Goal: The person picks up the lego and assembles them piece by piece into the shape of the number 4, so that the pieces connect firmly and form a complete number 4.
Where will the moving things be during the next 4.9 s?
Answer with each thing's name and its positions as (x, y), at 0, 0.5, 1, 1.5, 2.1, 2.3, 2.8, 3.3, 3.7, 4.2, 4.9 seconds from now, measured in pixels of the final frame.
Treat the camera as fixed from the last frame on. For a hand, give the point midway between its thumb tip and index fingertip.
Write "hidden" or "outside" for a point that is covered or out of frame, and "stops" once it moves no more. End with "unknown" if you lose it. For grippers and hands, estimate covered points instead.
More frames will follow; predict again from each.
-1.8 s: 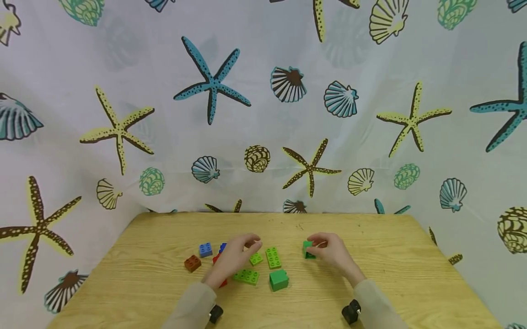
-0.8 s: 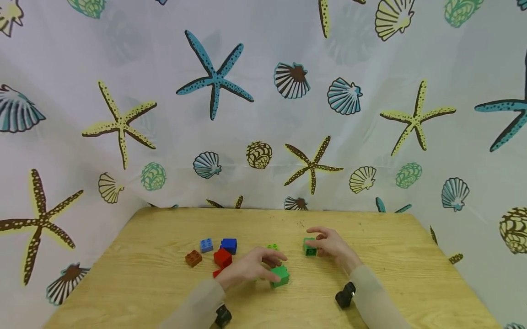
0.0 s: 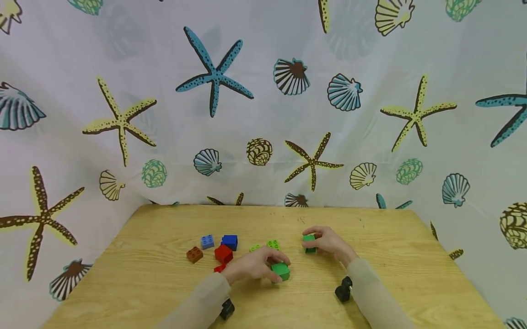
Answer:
green square brick: (310, 244) (309, 244) (306, 242) (301, 247) (298, 251) (297, 252) stops
green square brick: (281, 271) (281, 270) (280, 263) (277, 252) (280, 243) (282, 241) (289, 240) (291, 240) (295, 239) stops
left hand: (271, 260) (271, 260) (268, 250) (263, 241) (267, 233) (270, 231) (274, 230) (276, 231) (279, 231) (281, 235) (282, 238)
right hand: (285, 230) (288, 232) (290, 232) (285, 234) (282, 242) stops

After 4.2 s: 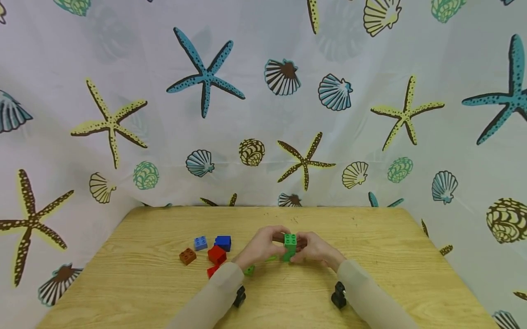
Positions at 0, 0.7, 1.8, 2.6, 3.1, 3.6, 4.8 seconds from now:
left hand: (275, 235) (276, 238) (273, 238) (252, 234) (241, 245) (238, 253) (239, 253)
right hand: (273, 243) (274, 242) (271, 230) stops

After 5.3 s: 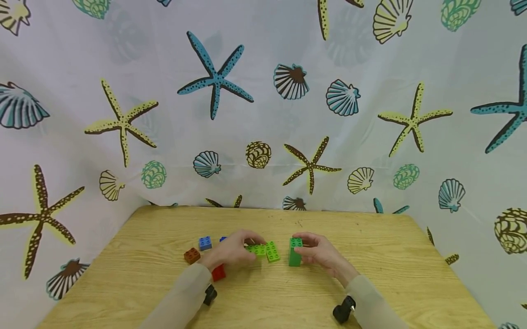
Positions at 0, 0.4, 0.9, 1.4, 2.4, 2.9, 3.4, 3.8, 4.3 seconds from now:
long lime green plate: (256, 249) (263, 241) (275, 236) (283, 237) (291, 239) stops
left hand: (248, 242) (256, 234) (268, 229) (275, 229) (280, 229) stops

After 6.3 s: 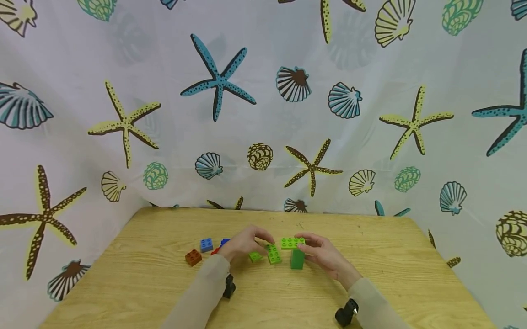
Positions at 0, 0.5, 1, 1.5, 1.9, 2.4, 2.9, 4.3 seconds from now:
long lime green plate: (273, 254) (273, 254) (268, 256) (266, 258) (268, 256) (266, 244) (268, 240) (275, 236)
left hand: (257, 239) (259, 245) (256, 249) (254, 249) (255, 246) (256, 236) (259, 230) (266, 228)

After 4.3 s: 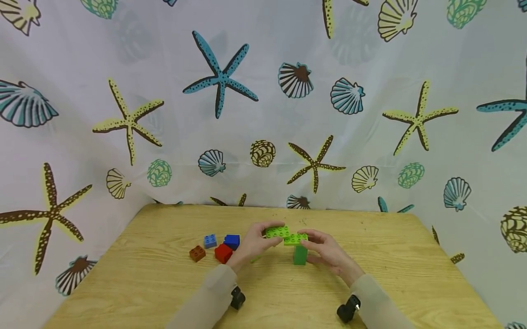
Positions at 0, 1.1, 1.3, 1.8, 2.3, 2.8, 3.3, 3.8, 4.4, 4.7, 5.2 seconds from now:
left hand: (269, 224) (278, 226) (278, 226) (278, 226) (279, 226) (279, 227) (267, 217) (253, 221) (241, 235) (234, 242) (222, 253)

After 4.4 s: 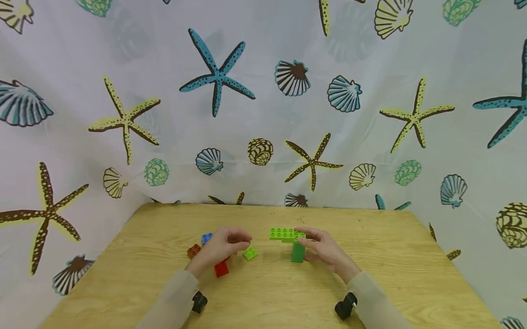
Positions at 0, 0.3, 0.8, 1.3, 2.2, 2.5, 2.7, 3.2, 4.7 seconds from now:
red square brick: (221, 269) (221, 269) (221, 269) (222, 268) (222, 265) (225, 257) (225, 252) (232, 246) (258, 239)
left hand: (239, 234) (232, 241) (219, 252) (218, 258) (219, 255) (221, 248) (223, 246) (229, 239) (252, 228)

